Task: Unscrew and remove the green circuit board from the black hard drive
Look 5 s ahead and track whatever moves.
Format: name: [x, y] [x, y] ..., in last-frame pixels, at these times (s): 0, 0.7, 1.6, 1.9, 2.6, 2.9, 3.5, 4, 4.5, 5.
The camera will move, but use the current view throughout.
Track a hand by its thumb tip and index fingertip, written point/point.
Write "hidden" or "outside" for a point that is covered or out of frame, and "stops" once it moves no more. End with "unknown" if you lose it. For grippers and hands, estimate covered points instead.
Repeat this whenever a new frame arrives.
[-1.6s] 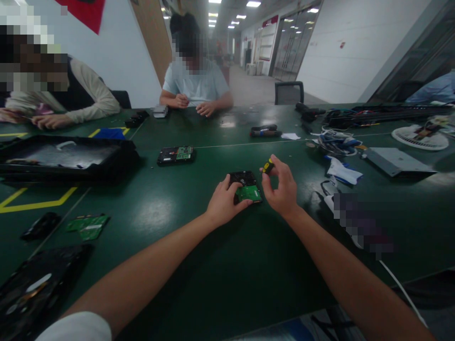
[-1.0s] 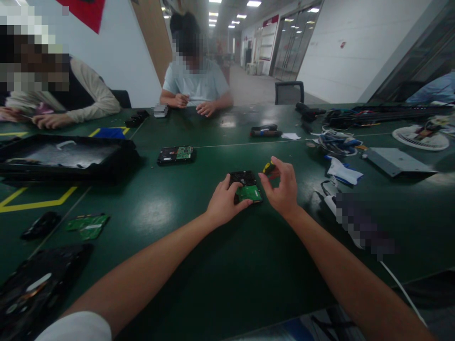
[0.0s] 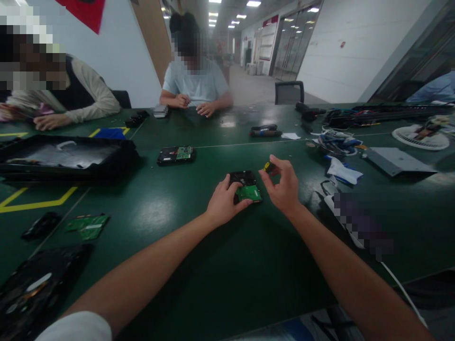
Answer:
right hand: [263, 173]/[270, 156] [270, 167]/[270, 155] [268, 163]/[272, 151] [268, 167]/[269, 148] [266, 167]/[272, 153] [268, 169]/[272, 150] [263, 170]/[270, 153] [265, 171]/[274, 151] stops

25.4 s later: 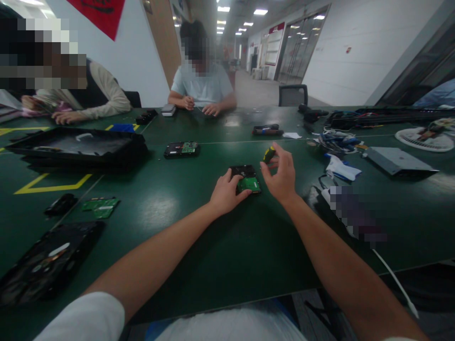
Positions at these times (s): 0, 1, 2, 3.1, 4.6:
yellow and black screwdriver: [269, 155] [269, 155] [270, 155] [268, 154] [285, 163]
right hand: [265, 164]/[274, 143] [264, 164]/[273, 144] [266, 163]/[275, 143] [265, 164]/[274, 141] [278, 157]/[284, 151]

